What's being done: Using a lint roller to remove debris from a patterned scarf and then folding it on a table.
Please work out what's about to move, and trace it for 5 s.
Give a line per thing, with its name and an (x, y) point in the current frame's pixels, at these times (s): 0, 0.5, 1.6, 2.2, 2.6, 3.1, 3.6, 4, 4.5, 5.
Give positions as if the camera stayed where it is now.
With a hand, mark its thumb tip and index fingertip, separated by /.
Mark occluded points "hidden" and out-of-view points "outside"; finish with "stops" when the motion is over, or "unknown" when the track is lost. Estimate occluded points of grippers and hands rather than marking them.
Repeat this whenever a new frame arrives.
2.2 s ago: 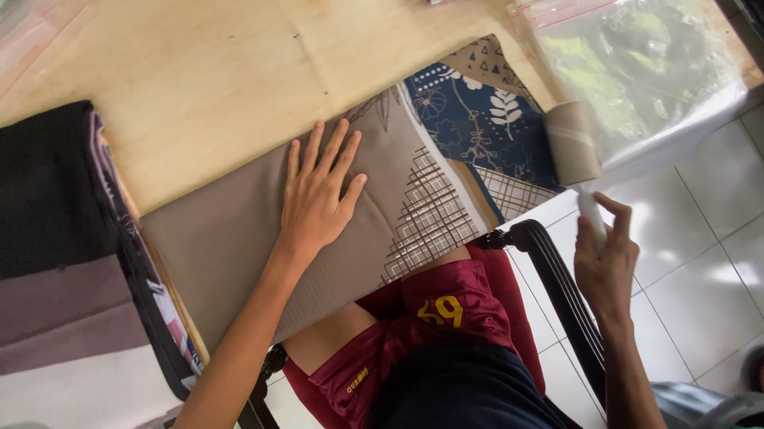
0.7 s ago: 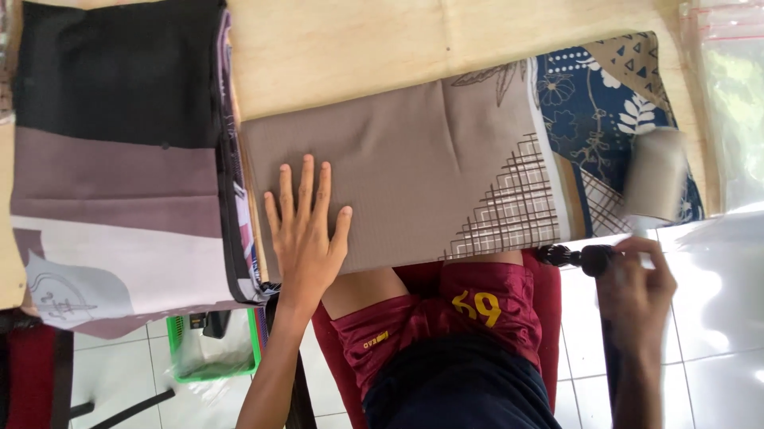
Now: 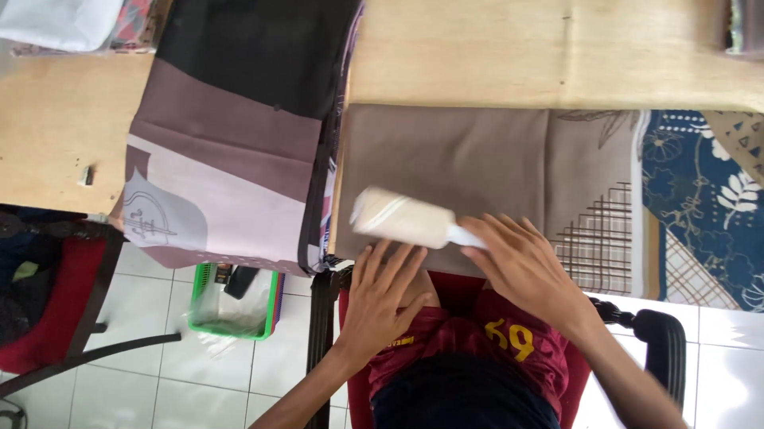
white lint roller: (415, 223) (390, 122) (438, 130) (469, 151) (548, 151) (512, 157) (464, 176) (456, 176) (494, 201) (429, 244)
left hand: (428, 290)/(423, 249) (426, 288)/(427, 251) (385, 154)/(375, 114) (405, 144)/(391, 108) (410, 149)/(396, 111) (406, 150)/(396, 110) (406, 150)/(395, 109) (407, 150)/(395, 109) (395, 155)/(382, 113) (390, 196)/(396, 163)
right hand: (470, 251)/(466, 224) (444, 137)/(434, 119) (461, 210)/(456, 175) (465, 216)/(455, 218) (519, 223)/(509, 213) (496, 229)/(480, 221) (468, 245)/(453, 245) (465, 249)/(444, 245) (482, 289)/(467, 283) (419, 312)/(413, 318)

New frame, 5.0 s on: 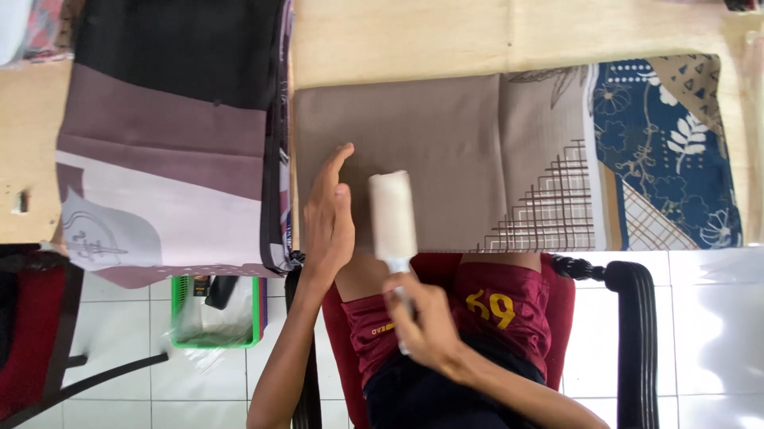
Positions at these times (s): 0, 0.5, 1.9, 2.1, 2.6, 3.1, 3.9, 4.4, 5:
white lint roller: (394, 229) (560, 226) (497, 216) (572, 225) (702, 246) (387, 183) (348, 246) (403, 199) (477, 89)
left hand: (343, 184)/(347, 149) (365, 185)/(354, 155) (336, 181)/(337, 161) (336, 182)/(338, 163) (331, 183)/(337, 162) (304, 82)/(325, 84) (352, 130)/(365, 99) (354, 131)/(370, 94) (359, 156)/(374, 90)
right hand: (392, 298)/(386, 305) (540, 287)/(528, 289) (483, 283)/(468, 280) (545, 289)/(533, 286) (650, 305)/(648, 291) (435, 214)/(426, 184) (419, 235)/(390, 228) (476, 212)/(454, 206) (524, 116)/(519, 99)

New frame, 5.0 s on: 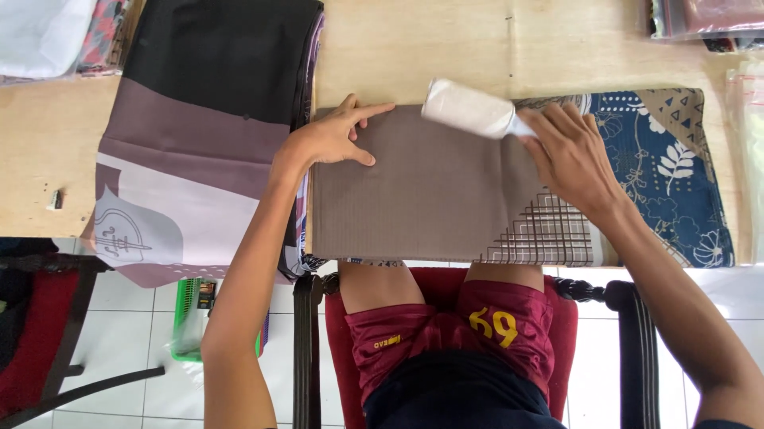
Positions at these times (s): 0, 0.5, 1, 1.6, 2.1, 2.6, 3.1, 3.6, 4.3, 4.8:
white lint roller: (480, 113) (468, 117) (429, 163) (629, 130) (752, 115) (518, 214) (579, 183) (613, 126) (607, 53) outside
taupe and navy patterned scarf: (513, 182) (513, 182) (513, 182) (513, 182) (513, 182) (513, 182) (513, 182) (513, 182) (508, 182) (504, 137)
left hand: (371, 168)/(387, 110) (372, 167)/(387, 107) (394, 144)/(397, 110) (400, 145)/(402, 107) (399, 142)/(392, 99) (388, 137)/(379, 95) (385, 137)/(380, 89) (381, 130)/(374, 110) (359, 87)/(361, 97) outside
right hand: (522, 138)/(517, 123) (508, 145)/(505, 128) (453, 218)/(435, 213) (614, 185)/(602, 179) (732, 163)/(709, 168) (557, 261)/(546, 250) (595, 242)/(602, 233) (602, 175)/(641, 144) (630, 89)/(637, 76) outside

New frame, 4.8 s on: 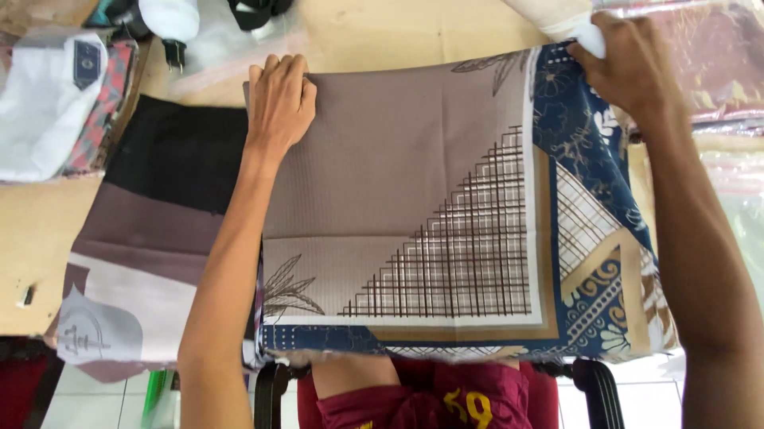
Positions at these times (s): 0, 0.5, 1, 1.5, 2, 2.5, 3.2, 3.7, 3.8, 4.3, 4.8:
white lint roller: (559, 17) outside (510, 5) (519, 45) (551, 174) (573, 94) (555, 17) (529, 37) (523, 42) (489, 67) (502, 214)
taupe and navy patterned scarf: (451, 226) (453, 200) (450, 197) (444, 198) (444, 198) (444, 198) (441, 206) (438, 195) stops
left hand: (297, 83)/(298, 91) (309, 58)/(308, 65) (314, 63)/(308, 54) (342, 136)/(323, 101) (356, 280)/(338, 239) (321, 143)/(315, 121) (296, 64)/(294, 67) (283, 54)/(274, 51) unknown
right hand: (572, 50)/(586, 38) (549, 14)/outside (541, 31)/(548, 11) (516, 73)/(529, 85) (546, 223)/(565, 244) (562, 104)/(578, 119) (553, 41)/(562, 17) unknown

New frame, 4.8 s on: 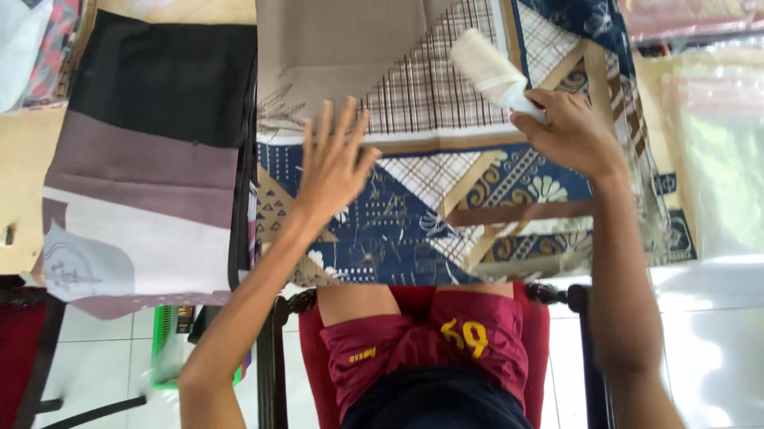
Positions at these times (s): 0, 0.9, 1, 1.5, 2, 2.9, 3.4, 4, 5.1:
white lint roller: (495, 75) (515, 182) (504, 183) (645, 173) (677, 171) (762, 145) (757, 193) (724, 201) (598, 216)
taupe and navy patterned scarf: (436, 83) (429, 103) (431, 99) (432, 99) (435, 101) (443, 96) (449, 118) (438, 118) (440, 104)
left hand: (378, 153)/(375, 117) (366, 216)/(361, 214) (367, 214)/(364, 209) (302, 250)/(305, 233) (291, 240)/(294, 235) (265, 219)/(271, 209) (295, 264)/(305, 255) (286, 262)/(297, 257) (429, 240)/(416, 183)
right hand: (506, 135)/(517, 110) (514, 246)/(539, 218) (512, 242)/(531, 218) (601, 223)/(629, 224) (618, 213)/(659, 221) (678, 194)/(706, 199) (681, 237)/(708, 249) (664, 236)/(690, 252) (565, 270)/(566, 270)

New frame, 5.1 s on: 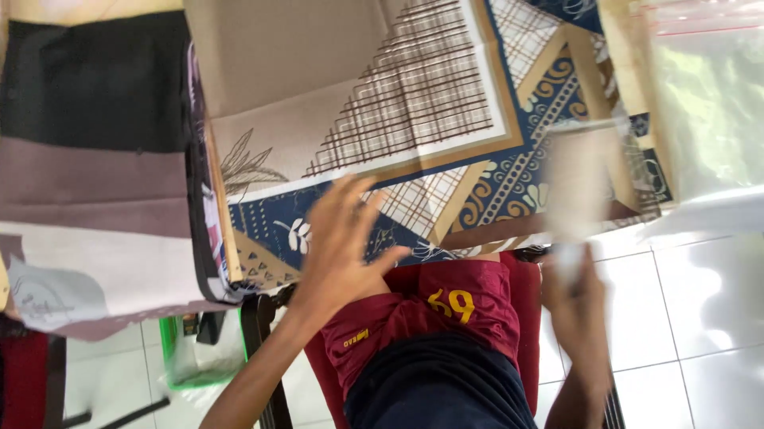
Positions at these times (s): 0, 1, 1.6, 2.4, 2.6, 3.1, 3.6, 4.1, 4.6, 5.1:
white lint roller: (578, 197) (501, 219) (547, 202) (602, 188) (562, 202) (510, 184) (605, 154) (621, 152) (603, 150) (621, 152)
left hand: (405, 251)/(381, 193) (460, 248)/(441, 157) stops
right hand: (550, 258)/(551, 255) (526, 268)/(525, 250) (562, 257)/(563, 240) (607, 244)/(599, 236) (582, 257)/(576, 246) (533, 244)/(538, 219) (597, 214)/(595, 200) (615, 210)/(636, 185) (601, 211)/(612, 194) (615, 209)/(626, 194)

